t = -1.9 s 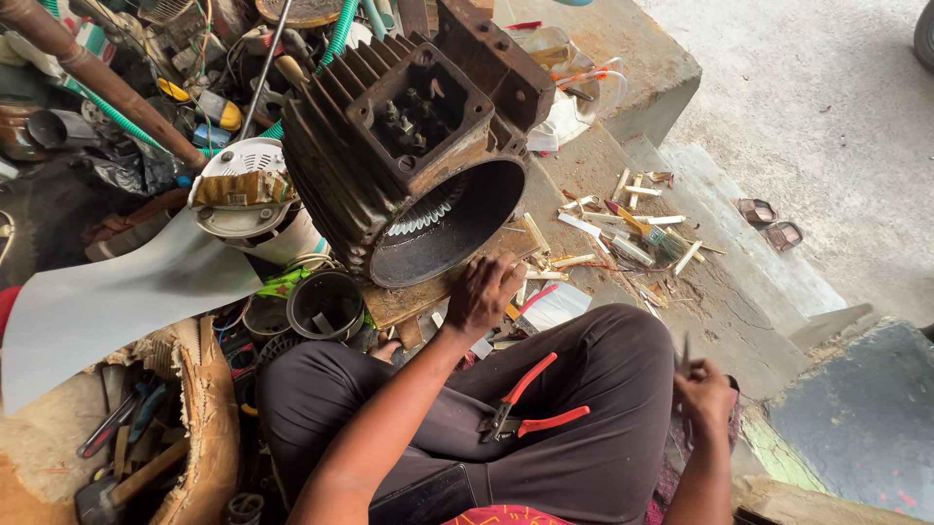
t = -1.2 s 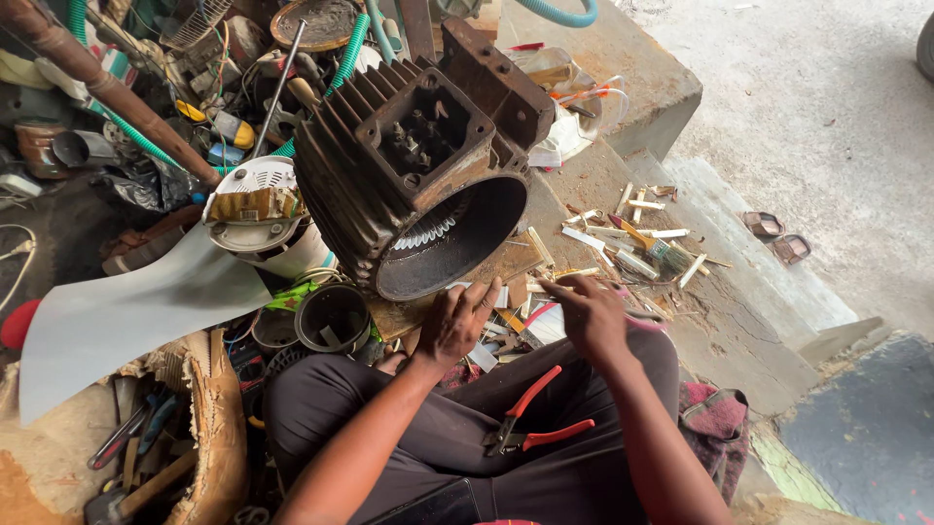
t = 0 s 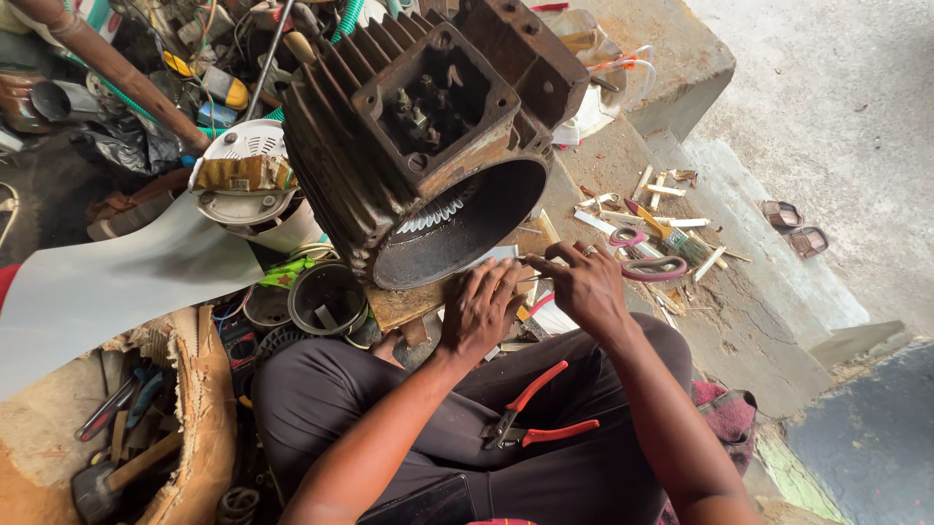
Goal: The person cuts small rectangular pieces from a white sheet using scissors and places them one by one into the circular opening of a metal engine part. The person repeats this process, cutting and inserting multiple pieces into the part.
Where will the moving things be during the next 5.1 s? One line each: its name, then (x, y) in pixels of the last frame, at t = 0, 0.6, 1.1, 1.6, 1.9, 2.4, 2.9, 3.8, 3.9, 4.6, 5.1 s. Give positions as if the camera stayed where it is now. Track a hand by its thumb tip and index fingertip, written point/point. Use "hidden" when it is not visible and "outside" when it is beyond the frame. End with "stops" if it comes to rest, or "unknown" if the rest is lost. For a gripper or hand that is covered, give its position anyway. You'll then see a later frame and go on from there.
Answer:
pink-handled scissors: (616, 262) (613, 244) (610, 250) (613, 248) (614, 243) (616, 248) (608, 247) (545, 274) (555, 275) (533, 294) (545, 285)
small white paper piece: (499, 255) (498, 252) (504, 250) (506, 250) (507, 250) (509, 251) (507, 258) (503, 271) (513, 274) (506, 293) (527, 274)
left hand: (524, 296)/(517, 261) (512, 287)/(516, 256) (520, 296)/(503, 247) (517, 299)/(505, 238) (516, 300)/(506, 237) (513, 298)/(506, 239) (515, 293)/(507, 238) (520, 314)/(527, 310) (497, 300)/(498, 287) (497, 287)/(488, 263) (521, 281)/(522, 257)
right hand: (561, 274)/(527, 261) (558, 258)/(523, 251) (555, 258)/(521, 246) (556, 264)/(520, 253) (554, 269)/(523, 255) (554, 266)/(527, 257) (553, 269)/(521, 263) (526, 281)/(526, 265) (529, 282)/(531, 266) (516, 297)/(523, 289) (532, 271)/(535, 264)

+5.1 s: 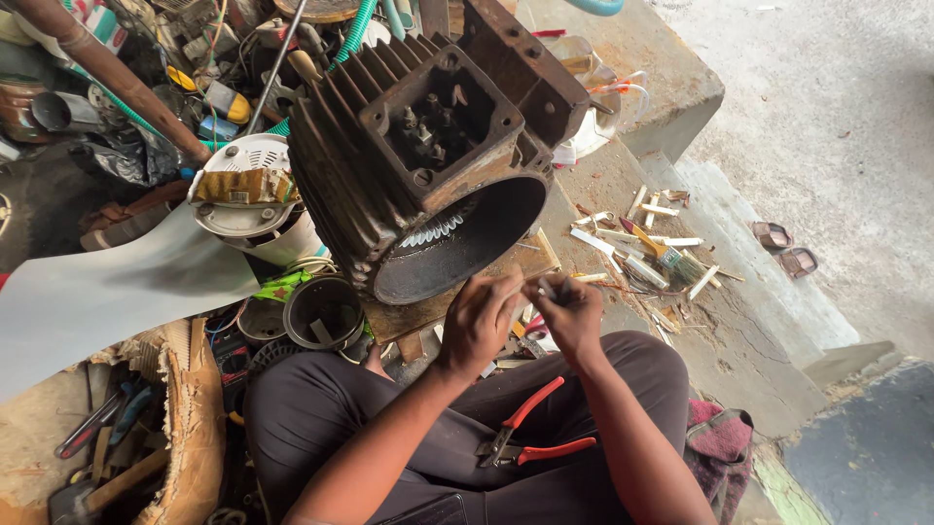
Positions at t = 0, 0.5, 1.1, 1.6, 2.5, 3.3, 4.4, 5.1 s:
pink-handled scissors: (541, 303) (546, 288) (608, 311) (613, 307) (610, 294) (616, 291) stops
small white paper piece: (524, 292) (507, 272) (504, 267) (507, 267) (509, 261) (517, 275) stops
left hand: (518, 298)/(519, 275) (499, 298)/(503, 279) (515, 315)/(511, 274) (514, 310)/(512, 279) (498, 304)/(510, 269) (518, 310)/(513, 261) (519, 303)/(513, 264) (519, 301)/(510, 266)
right hand: (528, 289)/(531, 282) (521, 280)/(530, 279) (547, 284)/(554, 276) (543, 289)/(530, 277) (551, 275)/(531, 262) (549, 291)/(530, 283) (563, 288)/(533, 273) (555, 292)/(530, 278)

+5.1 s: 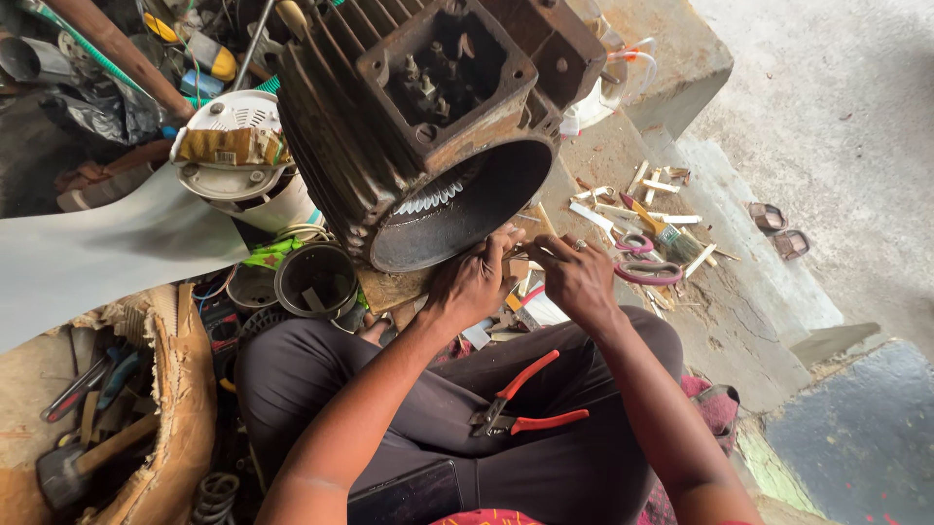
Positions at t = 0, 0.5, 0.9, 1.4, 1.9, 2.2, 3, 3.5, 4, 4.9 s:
pink-handled scissors: (614, 261) (614, 261) (599, 293) hidden hidden hidden hidden hidden hidden hidden
small white paper piece: (515, 248) (515, 250) (515, 257) (516, 268) (495, 269) (492, 275) (496, 181) hidden hidden (488, 187)
left hand: (516, 274)/(508, 238) (513, 270)/(509, 233) (504, 264)/(512, 236) (508, 278)/(497, 271) (493, 275)/(487, 267) (491, 279)/(486, 277) (486, 271)/(477, 252) (480, 269)/(474, 255) (470, 267)/(466, 260) (469, 264)/(465, 258)
right hand: (552, 265)/(528, 251) (554, 264)/(526, 253) (531, 306)/(510, 300) (526, 303)/(536, 254) (508, 295)/(513, 250) (504, 306)/(501, 266) (490, 196)/(496, 175) (480, 203)/(481, 191) (480, 203)/(485, 187) (489, 216)/(491, 200)

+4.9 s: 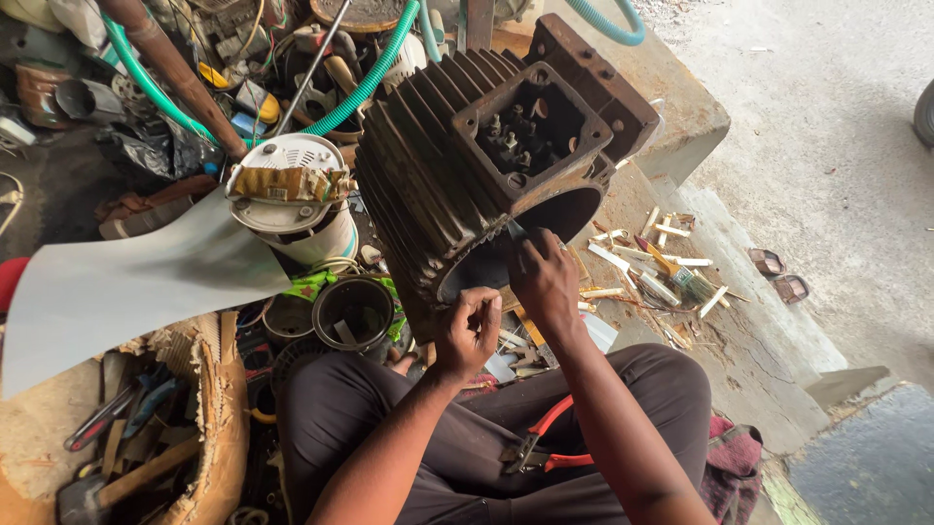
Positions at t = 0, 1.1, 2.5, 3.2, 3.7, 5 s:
finned metal motor housing: (496, 163) (492, 162) (480, 158) (465, 163) (464, 180) (464, 180)
small white paper piece: hidden (496, 362) (496, 362) (496, 362) (496, 362) (535, 354)
left hand: (498, 301)/(495, 295) (335, 174)/(343, 156) (380, 126)/(397, 124) (384, 136)/(391, 131) (295, 218)/(302, 211) (532, 344)/(534, 345)
right hand: (516, 256)/(518, 241) (512, 246)/(504, 228) (489, 234)/(492, 218) (524, 236)/(526, 227) (577, 333)/(585, 314) (670, 355)/(676, 348)

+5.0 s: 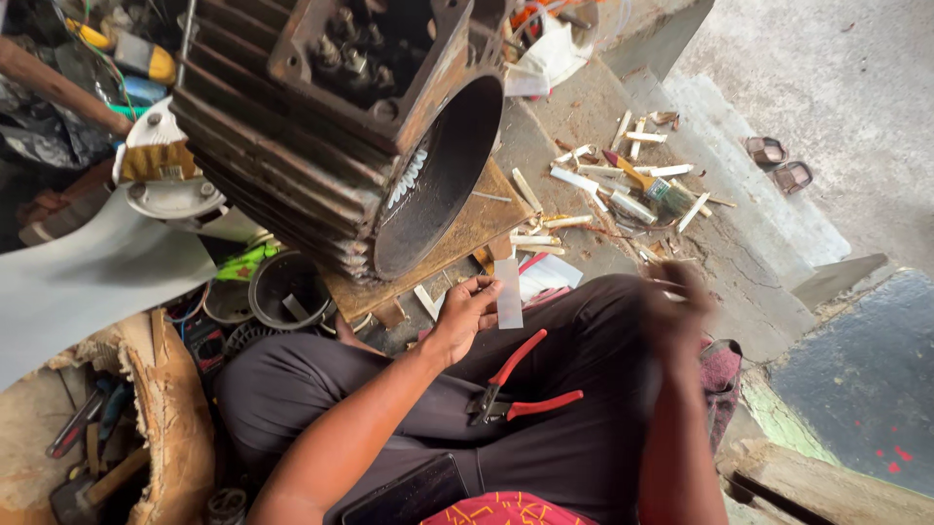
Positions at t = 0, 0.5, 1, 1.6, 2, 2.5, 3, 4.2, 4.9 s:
pink-handled scissors: hidden hidden hidden hidden hidden hidden hidden (602, 343) (615, 317)
small white paper piece: (508, 293) (491, 283) (478, 286) (489, 286) (484, 288) (504, 293) (497, 294) (500, 284) (501, 283)
left hand: (499, 286)/(504, 286) (491, 276)/(498, 270) (474, 272)/(494, 263) (486, 281)/(486, 277) (476, 283)/(475, 278) (499, 293)/(488, 287) (493, 289)/(486, 279) (497, 288)/(485, 264) (496, 288)/(476, 266)
right hand: (647, 276)/(653, 268) (614, 328)/(619, 327) (673, 306)/(680, 298) (552, 285)/(548, 282) (537, 296)/(519, 295) (524, 286)/(527, 277) (539, 306)/(543, 291) (611, 358)/(652, 317) (618, 347)/(637, 321)

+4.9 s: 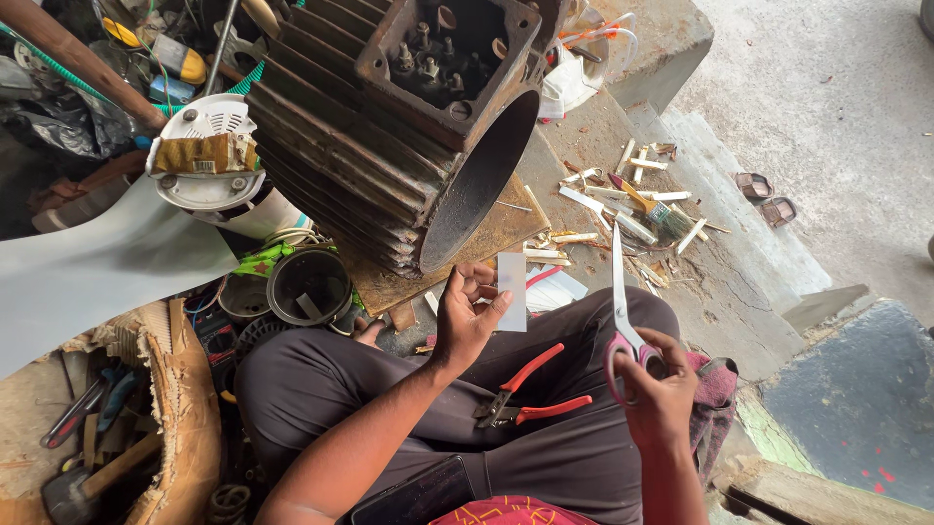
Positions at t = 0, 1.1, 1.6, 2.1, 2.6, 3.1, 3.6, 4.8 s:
pink-handled scissors: (623, 327) (619, 339) (540, 397) (555, 351) (578, 350) (574, 350) (574, 350) (574, 363)
small white paper piece: (511, 292) (501, 291) (503, 295) (488, 343) (483, 316) (473, 324) (477, 326) (503, 308)
left hand: (508, 296)/(490, 274) (499, 291)/(493, 279) (503, 287)/(491, 268) (498, 330)/(492, 307) (484, 338)/(467, 333) (480, 323)/(484, 317) (473, 340)/(484, 309) (513, 310)/(507, 294)
right hand: (622, 358)/(640, 334) (643, 384)/(623, 346) (569, 453)/(554, 382) (557, 384)/(571, 355) (582, 379)/(588, 365) (734, 340)/(764, 316) (770, 394)/(804, 375) (592, 396)/(596, 368)

